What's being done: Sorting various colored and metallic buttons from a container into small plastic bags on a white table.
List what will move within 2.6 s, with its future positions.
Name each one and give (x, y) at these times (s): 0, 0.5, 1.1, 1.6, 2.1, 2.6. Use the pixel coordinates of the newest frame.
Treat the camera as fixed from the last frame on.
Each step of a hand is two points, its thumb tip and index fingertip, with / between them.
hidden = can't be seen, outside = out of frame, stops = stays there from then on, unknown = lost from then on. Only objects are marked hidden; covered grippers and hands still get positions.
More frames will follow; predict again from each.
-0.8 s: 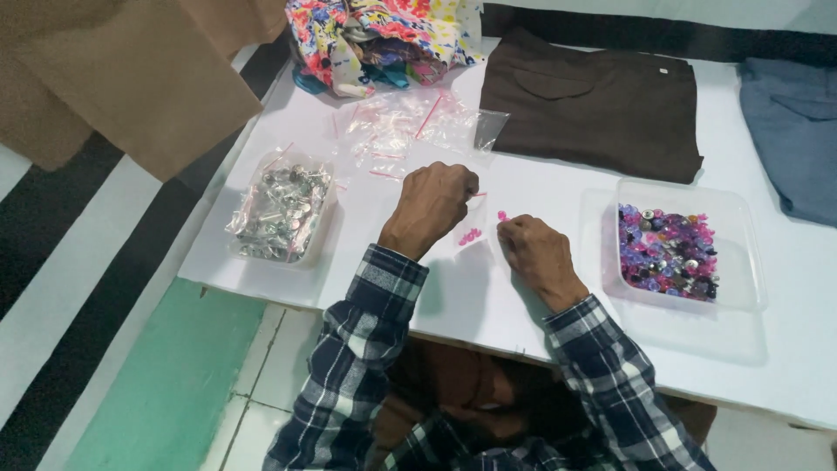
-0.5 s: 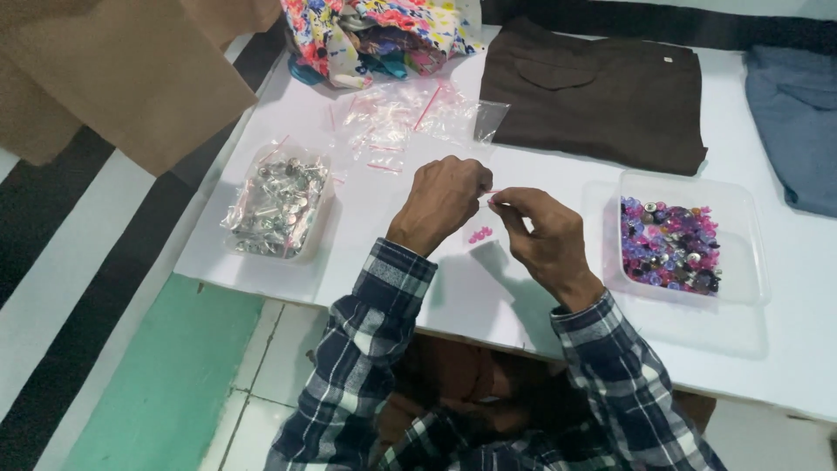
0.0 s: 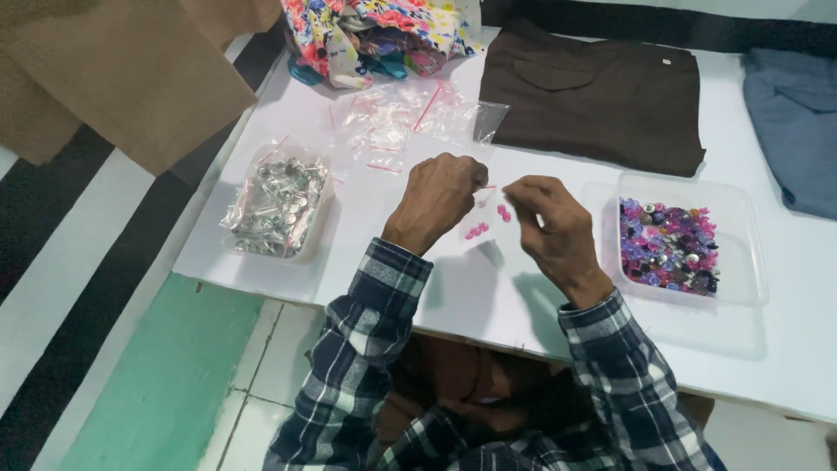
left hand: (474, 188)/(480, 186) (460, 195)/(465, 190) (485, 202)/(489, 201) (488, 201)/(493, 200) (490, 203)/(497, 201) (476, 192)/(481, 194)
right hand: (512, 196)/(502, 193) (499, 220)/(495, 214) (490, 217)/(484, 209) (494, 213)/(496, 208) (501, 212)/(500, 208) (498, 210)/(501, 190)

